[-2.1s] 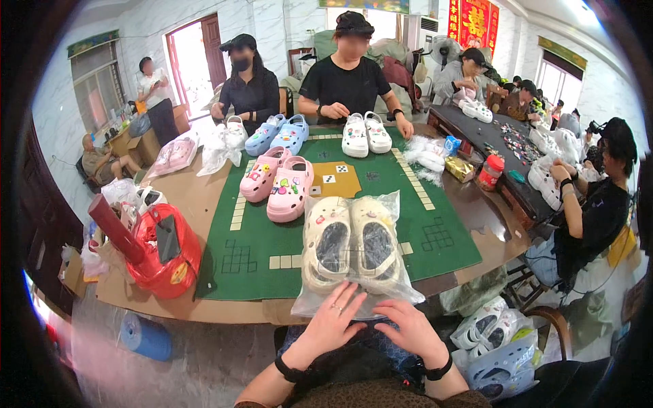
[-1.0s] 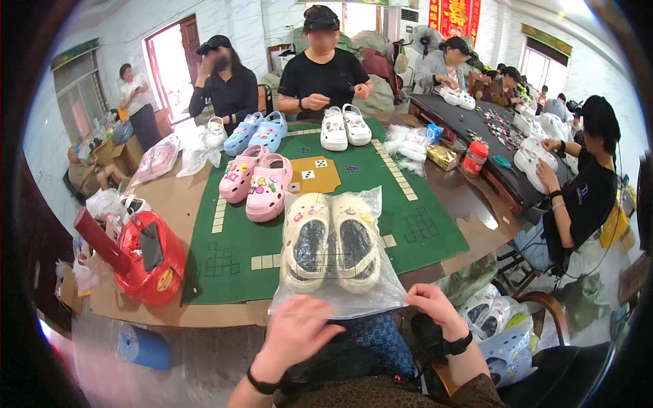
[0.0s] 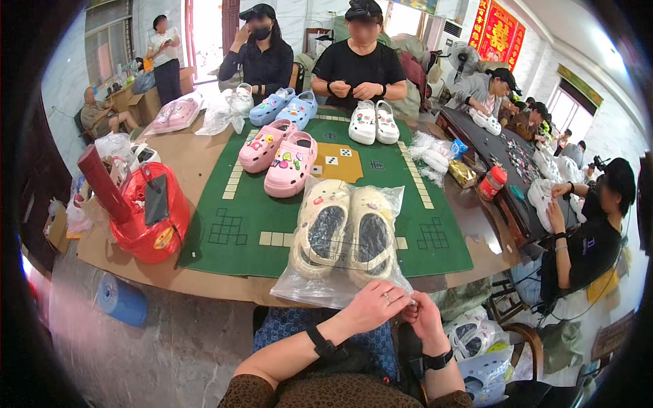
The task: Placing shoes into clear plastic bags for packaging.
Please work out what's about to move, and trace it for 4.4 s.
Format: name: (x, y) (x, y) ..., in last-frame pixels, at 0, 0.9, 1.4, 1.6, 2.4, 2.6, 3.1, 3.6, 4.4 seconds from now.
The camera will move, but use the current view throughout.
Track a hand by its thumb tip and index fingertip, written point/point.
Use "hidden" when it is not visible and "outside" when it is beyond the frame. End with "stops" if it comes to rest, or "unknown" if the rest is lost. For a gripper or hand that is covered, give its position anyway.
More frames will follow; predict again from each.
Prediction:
cream clogs in a clear bag: (345, 236) (354, 239) (353, 239) (353, 239) (347, 246) (356, 246) (356, 245) (389, 257) (504, 346)
left hand: (398, 307)/(409, 299) (298, 302)/(301, 297) (286, 291)/(278, 263) (297, 261)/(287, 245) (318, 289)/(301, 261) (316, 286)/(303, 260) (294, 280)/(290, 258) (268, 267)/(283, 259) (289, 277)/(294, 272)
right hand: (414, 293)/(411, 301) (431, 282)/(433, 295) (438, 276)/(434, 280) (433, 262)/(434, 254) (392, 286)/(396, 270) (400, 285)/(411, 266) (326, 300)/(333, 258) (342, 313)/(352, 283) (487, 347)/(507, 338)

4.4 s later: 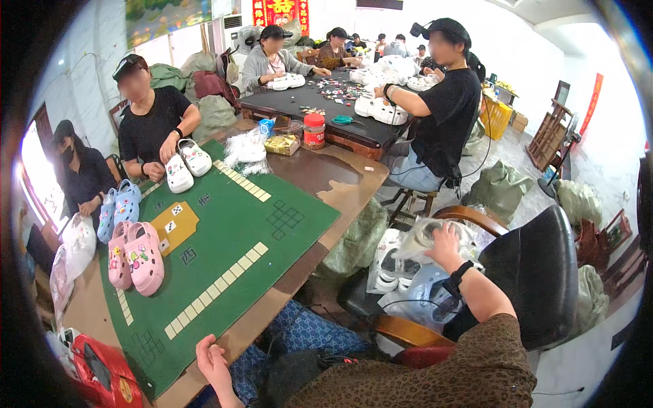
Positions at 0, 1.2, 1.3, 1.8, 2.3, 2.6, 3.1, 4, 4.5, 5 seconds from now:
pair of white clogs with charms: (382, 109) (382, 109) (382, 109) (308, 214) (299, 217) (248, 247) (230, 266) (221, 258) (192, 274) (192, 274)
clear plastic bag: hidden (316, 174) (316, 174) (313, 206) (298, 205) (240, 239) (210, 280) (215, 305) (290, 333) (195, 329)
left hand: (211, 345)/(212, 338) (232, 345)/(223, 337) (232, 344)/(224, 337) (233, 345)/(226, 339) (234, 345)/(226, 338) (234, 343)/(227, 337) (273, 308)/(217, 280) (262, 297)/(220, 274) (233, 299)/(224, 288) (170, 372)/(188, 339)
right hand: (425, 255)/(436, 234) (307, 287)/(302, 281) (307, 269)/(301, 261) (325, 218)/(330, 187) (307, 214)/(319, 208) (255, 245)/(268, 240) (238, 262)/(235, 256) (271, 318)/(267, 321) (321, 255)/(325, 254) (276, 277)/(277, 257)

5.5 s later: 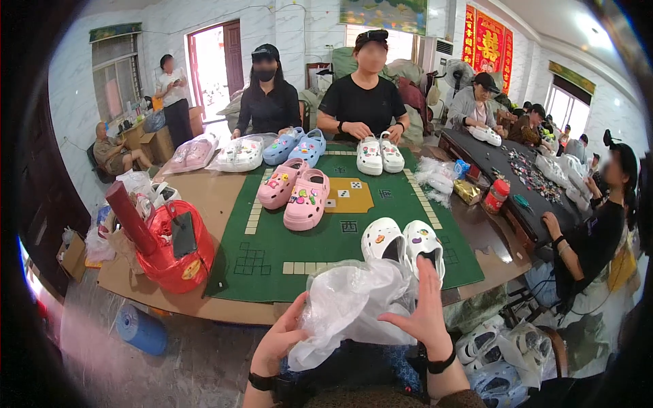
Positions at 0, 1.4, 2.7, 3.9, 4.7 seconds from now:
pair of white clogs with charms: (402, 250) (402, 250) (402, 250) (412, 254) (463, 296)
clear plastic bag: (349, 306) (318, 277) (313, 257) (312, 268) (360, 238)
left hand: (311, 334)/(309, 295) (253, 237)/(261, 223) (246, 242)/(229, 229) (334, 327)/(323, 292) (391, 286)/(386, 268)
right hand: (384, 307)/(416, 263) (353, 345)/(340, 342) (357, 222)/(368, 217) (403, 267)/(418, 267) (486, 315)/(482, 299)

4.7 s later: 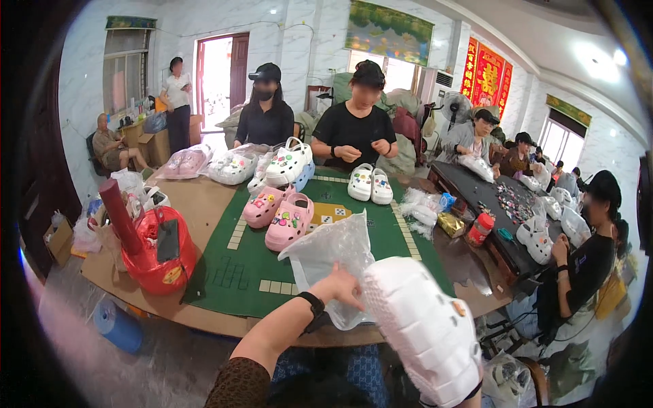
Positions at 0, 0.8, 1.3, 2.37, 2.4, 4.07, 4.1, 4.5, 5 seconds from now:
pair of white clogs with charms: (423, 326) (363, 278) (364, 276) (374, 286) (375, 287) (352, 317) (349, 317) (330, 307) (334, 307)
clear plastic bag: (332, 263) (313, 271) (319, 270) (318, 274) (317, 273) (325, 258) (325, 256) stops
left hand: (360, 311)/(356, 293) (316, 325)/(320, 309) (313, 322)/(320, 310) (308, 311)/(310, 309) (307, 310)/(311, 307) (304, 316)/(305, 308) (300, 314)/(300, 306) (291, 315)/(273, 295) (307, 364)/(290, 304)
right hand: (453, 343)/(450, 328) (365, 286)/(376, 289) (365, 284)/(377, 284) (391, 298)/(394, 300) (393, 299)/(394, 301) (357, 332)/(374, 334) (354, 331)/(371, 333) (333, 327)/(347, 322) (372, 301)/(387, 278)

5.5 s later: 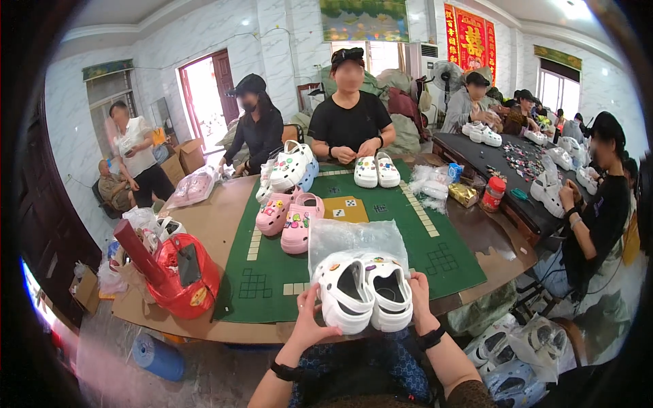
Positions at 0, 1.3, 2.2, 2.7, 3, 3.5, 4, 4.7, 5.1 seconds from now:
pair of white clogs with charms: (363, 292) (362, 298) (365, 295) (362, 268) (365, 269) (363, 264) (363, 265) (361, 273) (362, 272)
clear plastic bag: (357, 247) (367, 253) (371, 258) (366, 272) (367, 275) (367, 273) (366, 282) stops
left hand: (345, 332)/(316, 283) (332, 311)/(323, 299) (356, 345)/(329, 315) (332, 305)/(317, 292) (338, 322)/(319, 299) (333, 314)/(318, 293) (311, 326)/(303, 309) (310, 341)/(305, 324) (374, 351)/(378, 321)
right hand: (408, 279)/(407, 277) (410, 278)/(409, 275) (395, 342)/(411, 308) (396, 305)/(413, 293) (410, 312)/(421, 297) (405, 307)/(414, 291) (431, 322)/(436, 308) (444, 314)/(450, 309) (434, 319)/(438, 316)

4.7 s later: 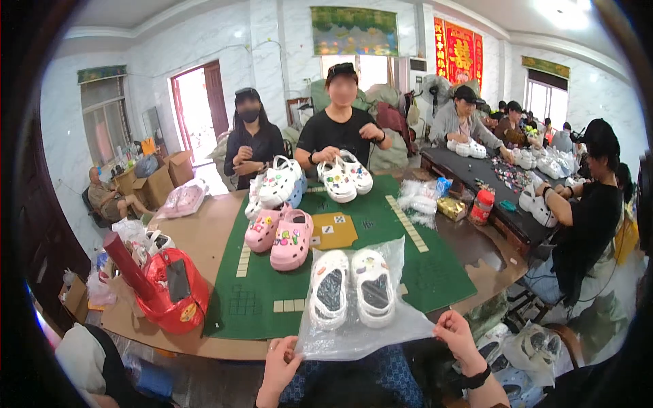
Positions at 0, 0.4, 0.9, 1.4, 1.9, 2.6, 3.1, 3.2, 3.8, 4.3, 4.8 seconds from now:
left hand: (303, 357)/(297, 340) (367, 365)/(371, 337) (414, 347)/(426, 336) (410, 345)/(417, 336) (330, 353)/(332, 349) (303, 359)/(299, 347) (325, 313)/(321, 310) (331, 310)/(327, 308) (322, 330)/(309, 320) (322, 351)/(304, 322) (323, 343)/(308, 318)
right hand: (436, 327)/(442, 321) (426, 332)/(430, 329) (430, 333)/(431, 328) (435, 329)/(440, 321) (444, 317)/(449, 312) (448, 314)/(449, 311) (394, 307)/(390, 308) (399, 304)/(397, 301) (419, 316)/(423, 304) (434, 317)/(437, 300) (337, 344)/(346, 305)

